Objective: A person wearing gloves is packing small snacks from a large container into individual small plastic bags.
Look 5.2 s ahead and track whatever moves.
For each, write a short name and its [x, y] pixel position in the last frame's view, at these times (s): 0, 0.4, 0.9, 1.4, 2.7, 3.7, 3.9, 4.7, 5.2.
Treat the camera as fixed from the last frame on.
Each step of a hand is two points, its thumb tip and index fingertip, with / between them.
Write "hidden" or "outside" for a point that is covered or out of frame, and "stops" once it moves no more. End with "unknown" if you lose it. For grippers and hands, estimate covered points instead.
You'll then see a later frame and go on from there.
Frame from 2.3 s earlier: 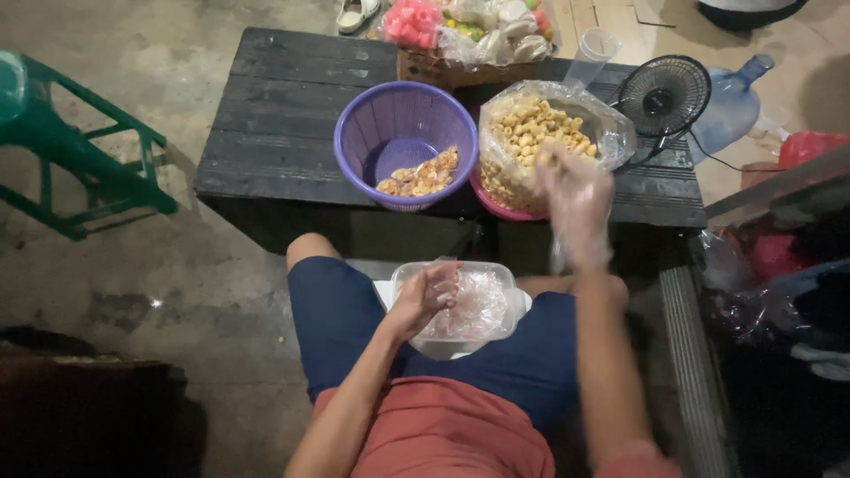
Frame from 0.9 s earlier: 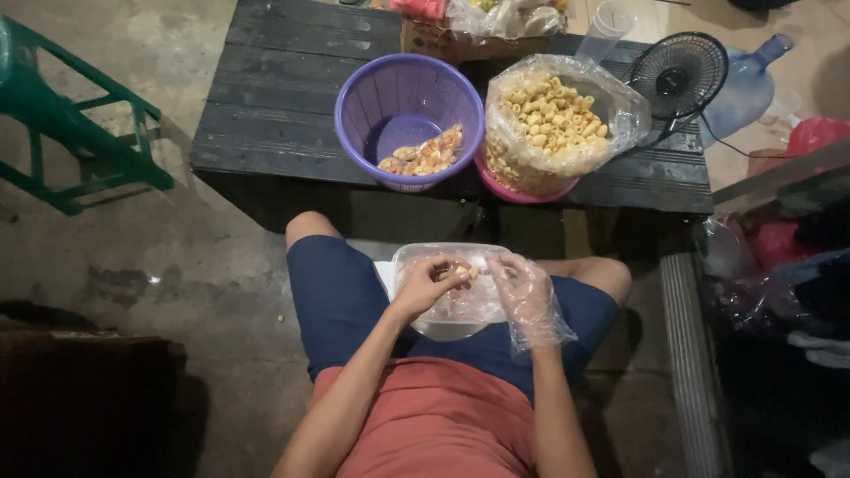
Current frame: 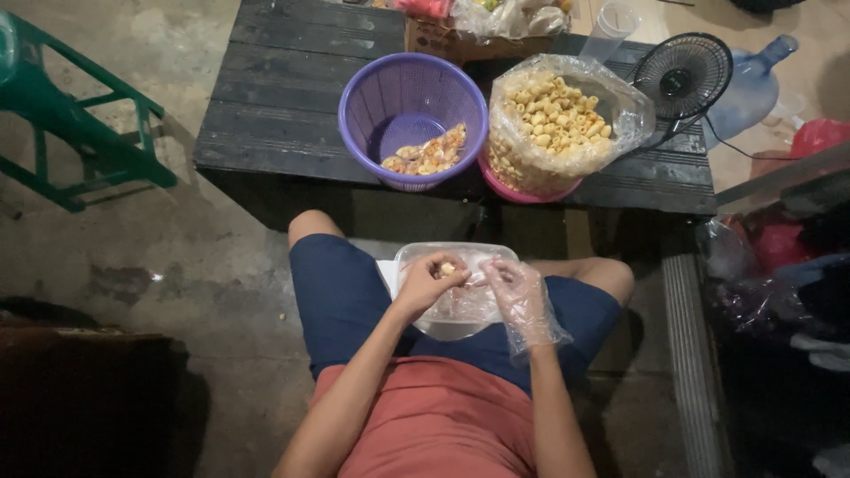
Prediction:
small clear plastic bag: [457, 272] [459, 280] [456, 292] [446, 280] [460, 276] [466, 261] [468, 262] [461, 272] [461, 276]
handful of yellow puffed snacks: hidden hidden hidden hidden [492, 269] [494, 269] [490, 272] [455, 271] hidden
left hand: [470, 275]/[466, 264] [453, 256]/[463, 272] [464, 266]/[472, 271] [428, 238]/[466, 250] [479, 295]/[474, 253] [463, 275]/[460, 244] [464, 272]/[463, 246] [468, 289]/[467, 247] [464, 278]/[470, 268]
right hand: [481, 267]/[489, 263] [482, 268]/[487, 263] [474, 268]/[475, 256] [543, 130]/[542, 125] [477, 274]/[486, 258] [495, 265]/[504, 258] [487, 271]/[503, 261] [486, 274]/[493, 270] [488, 275]/[495, 269]

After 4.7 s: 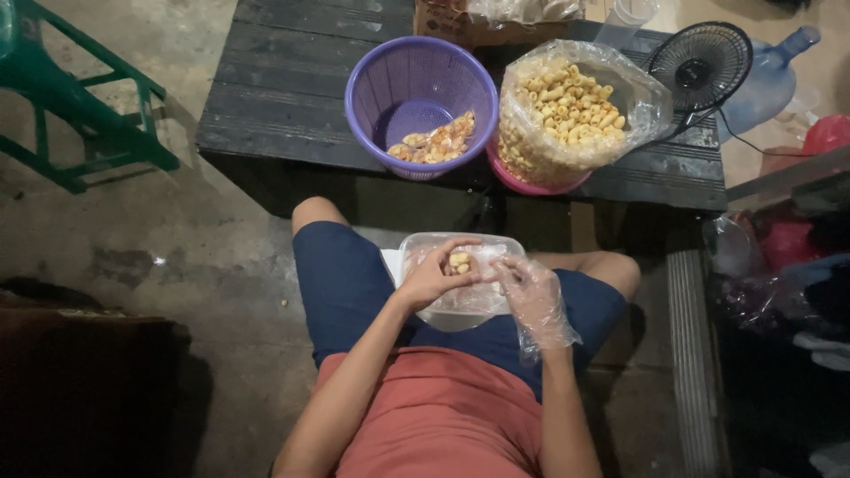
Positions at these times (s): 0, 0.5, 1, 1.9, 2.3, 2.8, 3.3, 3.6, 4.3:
small clear plastic bag: [467, 263] [467, 267] [457, 289] [445, 254] [444, 259] [460, 240] [485, 255] stops
handful of yellow puffed snacks: hidden hidden hidden hidden hidden [591, 88] [510, 242] [502, 249] [499, 244]
left hand: [474, 280]/[474, 237] [470, 269]/[476, 259] [457, 257]/[473, 273] [436, 232]/[456, 231] [447, 243]/[455, 229] [485, 251]/[468, 215] [504, 274]/[491, 240] [497, 268]/[487, 234] [505, 269]/[491, 233]
right hand: [493, 265]/[500, 261] [495, 266]/[503, 260] [464, 275]/[465, 270] [558, 124]/[558, 112] [565, 119]/[564, 119] [579, 87]/[582, 78] [511, 246]/[511, 236] [499, 251]/[501, 240] [509, 255]/[500, 231]

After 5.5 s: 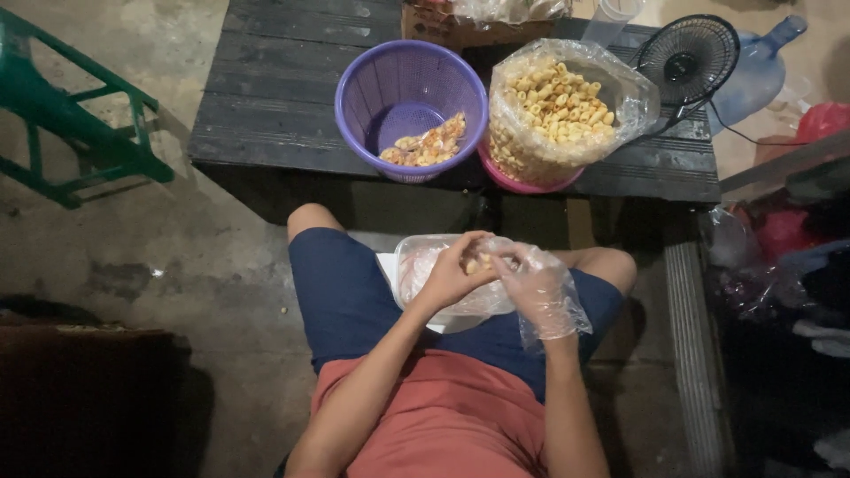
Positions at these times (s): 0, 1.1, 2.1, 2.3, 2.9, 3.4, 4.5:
small clear plastic bag: [479, 260] [481, 276] [467, 257] [464, 256] stops
left hand: [501, 276]/[492, 233] [484, 251]/[488, 262] [450, 223]/[485, 234] [450, 224]/[481, 229] [452, 229]/[479, 225] [454, 229]/[476, 221] [449, 220]/[480, 228]
right hand: [490, 259]/[495, 254] [499, 260]/[503, 253] [546, 115]/[546, 99] [523, 131]/[519, 106] [534, 121]/[515, 90] [527, 113]/[524, 91] [548, 103]/[540, 85]

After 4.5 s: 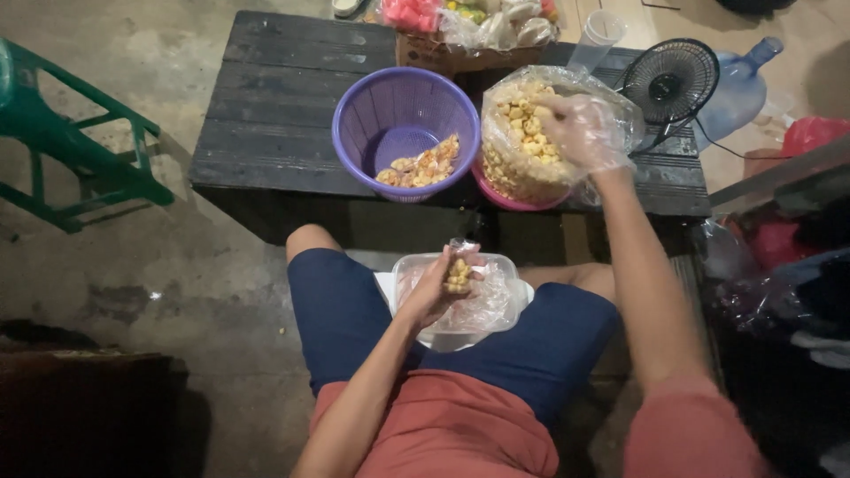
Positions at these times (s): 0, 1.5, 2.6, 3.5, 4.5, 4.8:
small clear plastic bag: [460, 271] [472, 274] [477, 283] [463, 282] [459, 275] [456, 276]
left hand: [446, 241]/[477, 247] [489, 288]/[481, 244] [457, 258]/[466, 272] [464, 263]/[480, 250] [446, 244]/[482, 250] [440, 242]/[480, 248]
right hand: [539, 128]/[531, 111] [488, 277]/[493, 272] [497, 275]/[499, 270] [550, 136]/[562, 140] [533, 153]/[539, 138] [538, 143]/[534, 140]

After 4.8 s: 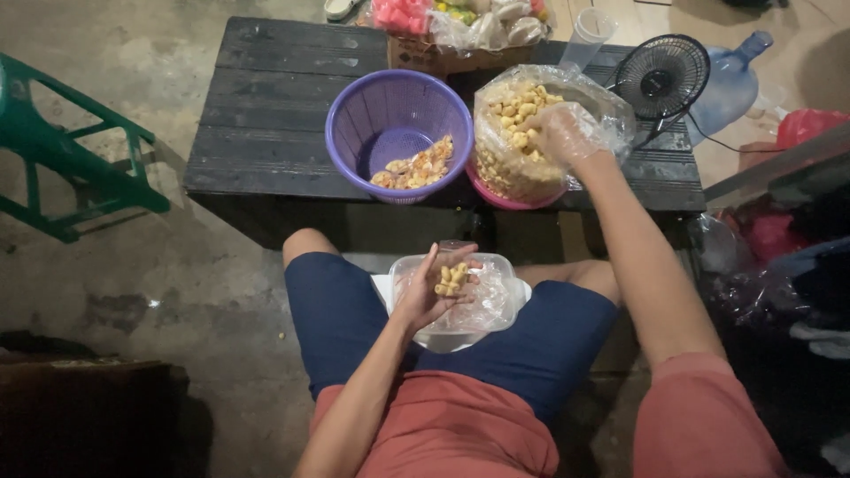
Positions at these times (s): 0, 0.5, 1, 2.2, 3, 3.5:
small clear plastic bag: [452, 275] [456, 271] [460, 269] [474, 263] [467, 258] [465, 260]
handful of yellow puffed snacks: hidden [550, 115] [505, 216] hidden hidden hidden
left hand: [434, 241]/[475, 247] [456, 258]/[463, 239] [485, 283]/[467, 243] [479, 285]/[468, 247] [474, 266]/[470, 257] [481, 273]/[471, 251]
right hand: [530, 141]/[525, 137] [541, 130]/[539, 121] [489, 226]/[505, 204] [489, 261]/[496, 264] [481, 274]/[489, 266] [473, 280]/[485, 269]

